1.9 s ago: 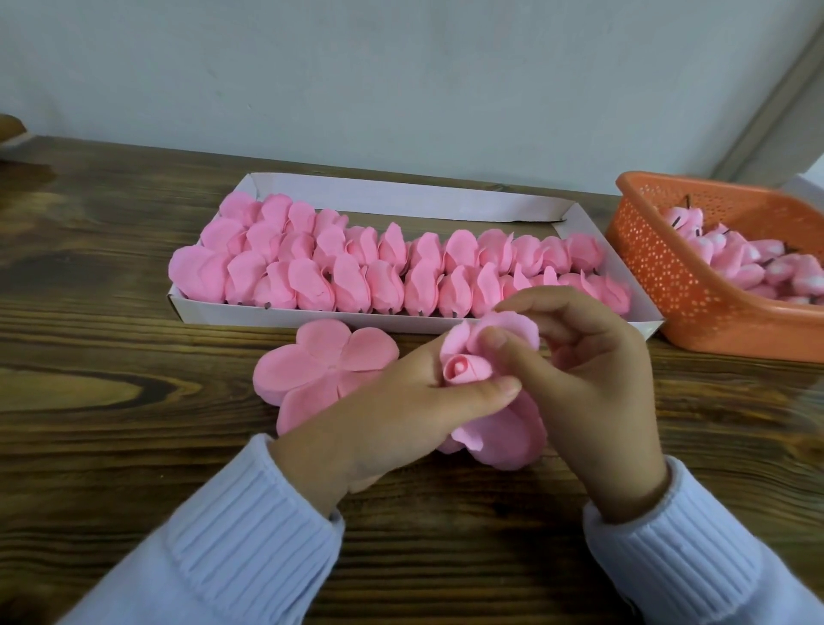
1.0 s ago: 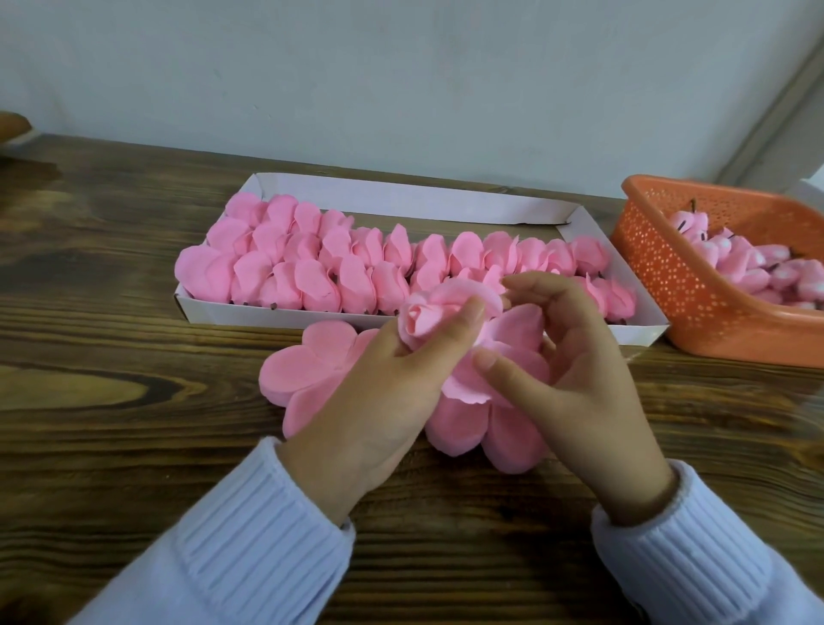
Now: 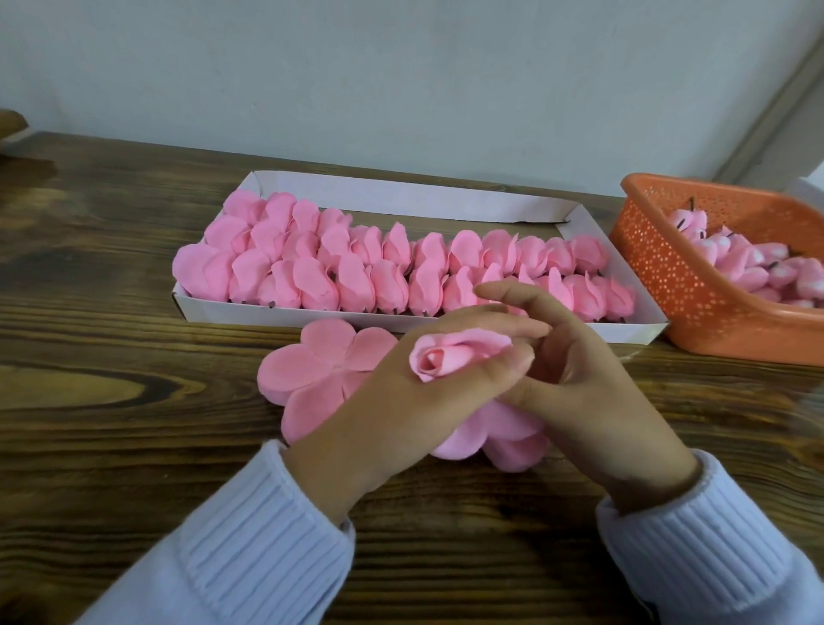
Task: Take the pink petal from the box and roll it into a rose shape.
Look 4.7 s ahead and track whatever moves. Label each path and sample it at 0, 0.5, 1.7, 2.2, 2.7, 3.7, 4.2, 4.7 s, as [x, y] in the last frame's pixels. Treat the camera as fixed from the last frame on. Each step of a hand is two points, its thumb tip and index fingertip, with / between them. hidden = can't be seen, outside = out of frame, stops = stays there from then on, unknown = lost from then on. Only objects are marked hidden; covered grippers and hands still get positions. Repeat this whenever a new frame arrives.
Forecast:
pink foam rose bud: [453, 356] [421, 315] [419, 316] [453, 334] [464, 359] [423, 317] [463, 345] [427, 310]
left hand: [539, 351]/[571, 311] [475, 299]/[489, 279] [473, 282]/[483, 324] [523, 354]/[520, 344] [538, 362]/[565, 356] [487, 305]/[495, 284] [517, 353]/[521, 353] [486, 305]/[492, 321]
right hand: [475, 378]/[470, 289] [494, 338]/[512, 296] [516, 323]/[528, 290] [464, 350]/[471, 319] [480, 373]/[436, 348] [467, 367]/[488, 320] [513, 320]/[546, 307] [475, 355]/[479, 318]

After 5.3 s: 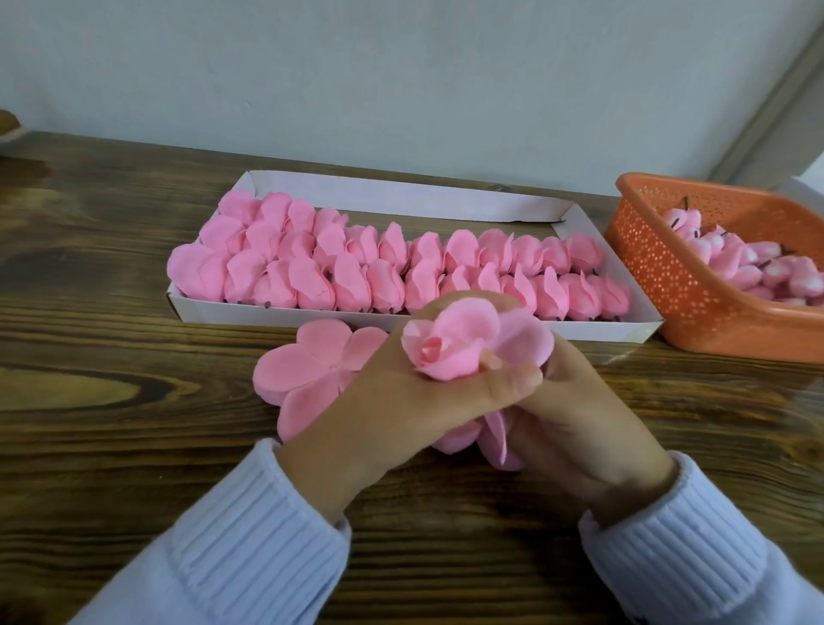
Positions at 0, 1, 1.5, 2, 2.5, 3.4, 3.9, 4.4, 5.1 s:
pink foam rose bud: [455, 341] [447, 344] [454, 350] [452, 344] [398, 304] [466, 350] [443, 336] [439, 342] [450, 340]
left hand: [534, 381]/[534, 321] [517, 342]/[511, 290] [525, 356]/[536, 329] [523, 340]/[511, 362] [450, 267]/[482, 291] [536, 389]/[525, 386] [527, 359]/[509, 349] [526, 352]/[501, 351] [534, 365]/[536, 343]
right hand: [470, 352]/[427, 323] [480, 328]/[453, 321] [496, 326]/[491, 332] [489, 343]/[491, 299] [466, 351]/[471, 347] [547, 306]/[538, 292] [484, 338]/[466, 349] [454, 362]/[457, 387] [464, 338]/[420, 360]

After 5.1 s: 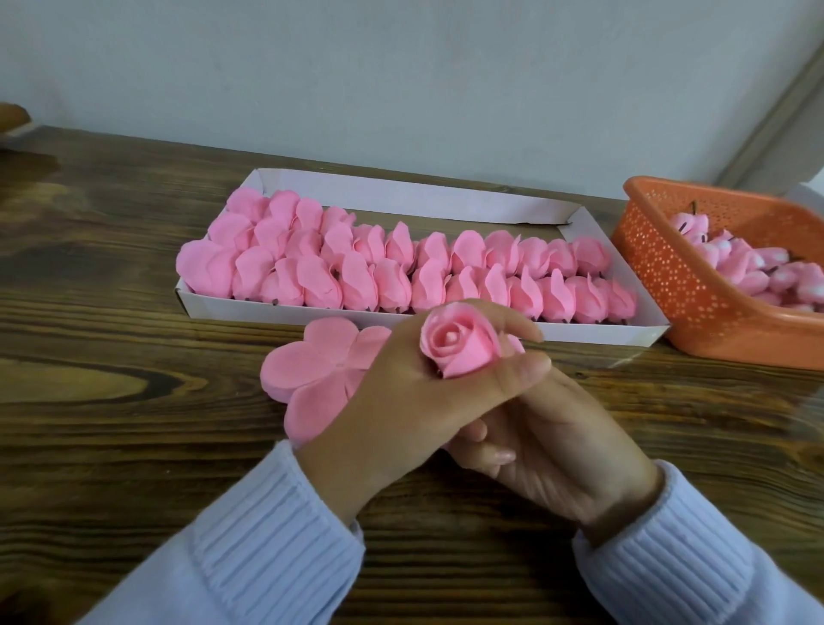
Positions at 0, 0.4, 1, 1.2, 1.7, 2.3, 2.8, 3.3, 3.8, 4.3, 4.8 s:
pink foam rose bud: [460, 340] [449, 344] [406, 324] [402, 333] [425, 326] [416, 329] [409, 328] [318, 284] [272, 291] [287, 293] [288, 293]
left hand: [545, 366]/[546, 344] [537, 362]/[533, 367] [487, 298]/[484, 303] [448, 275]/[454, 295] [502, 302]/[511, 278] [487, 293]/[496, 354] [436, 267]/[448, 356] [290, 201]/[324, 226] [239, 224]/[251, 254] [260, 226]/[268, 258] [263, 225]/[271, 261]
right hand: [473, 338]/[428, 359] [484, 361]/[419, 356] [454, 362]/[454, 408] [447, 365]/[448, 409] [458, 355]/[430, 361] [457, 354]/[423, 406] [461, 360]/[456, 404] [479, 346]/[467, 343] [370, 414]/[382, 423] [382, 413]/[385, 421] [407, 398]/[391, 398]

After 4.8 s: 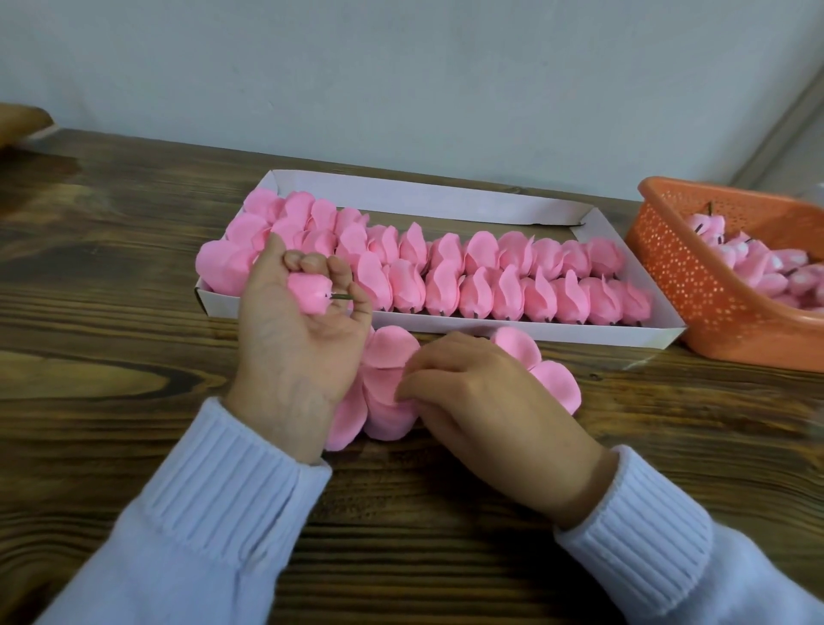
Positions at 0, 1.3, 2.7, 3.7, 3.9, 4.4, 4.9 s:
pink foam rose bud: [306, 292] [424, 313] [418, 317] [430, 311] [435, 318] [470, 325] [456, 335]
pink five-lobed petal sheet: [371, 371] [472, 339] [474, 353] [491, 358] [496, 359] [498, 381] [490, 409]
left hand: [283, 226]/[291, 261] [470, 281]/[429, 343] [451, 264]/[475, 271] [453, 265]/[451, 197] [488, 266]/[467, 212] [554, 404]/[508, 257] [531, 341]/[551, 310]
right hand: [422, 398]/[407, 397] [497, 315]/[500, 269] [469, 340]/[503, 349] [449, 348]/[445, 308] [448, 350]/[454, 304] [477, 347]/[446, 322] [468, 355]/[431, 325]

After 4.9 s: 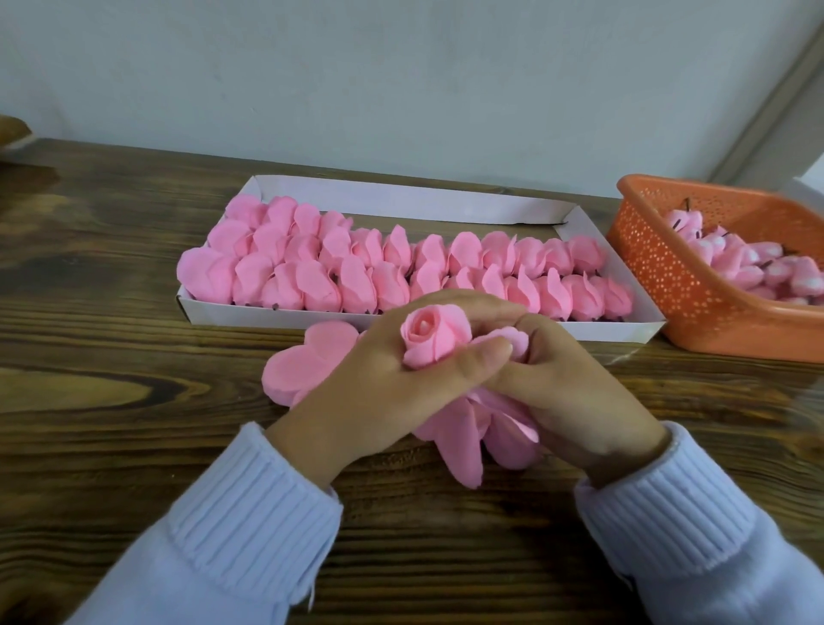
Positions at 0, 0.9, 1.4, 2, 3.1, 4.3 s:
pink foam rose bud: [435, 335] [438, 328] [421, 323] [423, 316] [409, 302] [434, 328]
pink five-lobed petal sheet: [463, 406] [489, 333] [468, 362] [466, 362] [454, 361] [485, 321]
left hand: [507, 338]/[528, 307] [503, 326]/[501, 255] [490, 319]/[504, 314] [500, 303]/[512, 327] [475, 317]/[501, 262] [510, 331]/[529, 311]
right hand: [447, 354]/[410, 326] [494, 298]/[487, 326] [487, 305]/[495, 286] [446, 349]/[460, 295] [486, 305]/[443, 322] [486, 305]/[497, 300]

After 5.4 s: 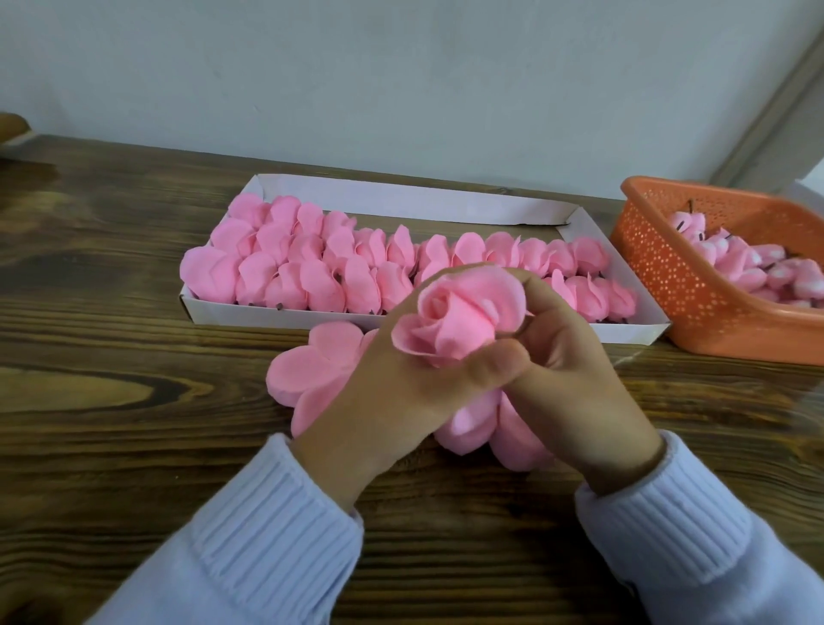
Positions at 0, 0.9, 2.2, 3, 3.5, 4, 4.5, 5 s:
pink foam rose bud: [456, 313] [425, 315] [460, 340] [416, 312] [410, 306] [452, 332] [463, 339] [433, 314]
pink five-lobed petal sheet: [483, 329] [478, 347] [497, 320] [468, 346] [476, 329] [497, 313] [496, 320] [471, 321]
left hand: [550, 351]/[517, 320] [502, 309]/[526, 275] [534, 345]/[537, 308] [480, 295]/[486, 320] [469, 282]/[496, 277] [521, 333]/[531, 302] [535, 353]/[538, 322] [515, 307]/[503, 329]
right hand: [457, 349]/[455, 286] [484, 331]/[448, 313] [506, 297]/[526, 306] [514, 308]/[514, 283] [483, 315]/[493, 314] [522, 292]/[527, 305] [524, 299]/[522, 308] [488, 335]/[494, 264]

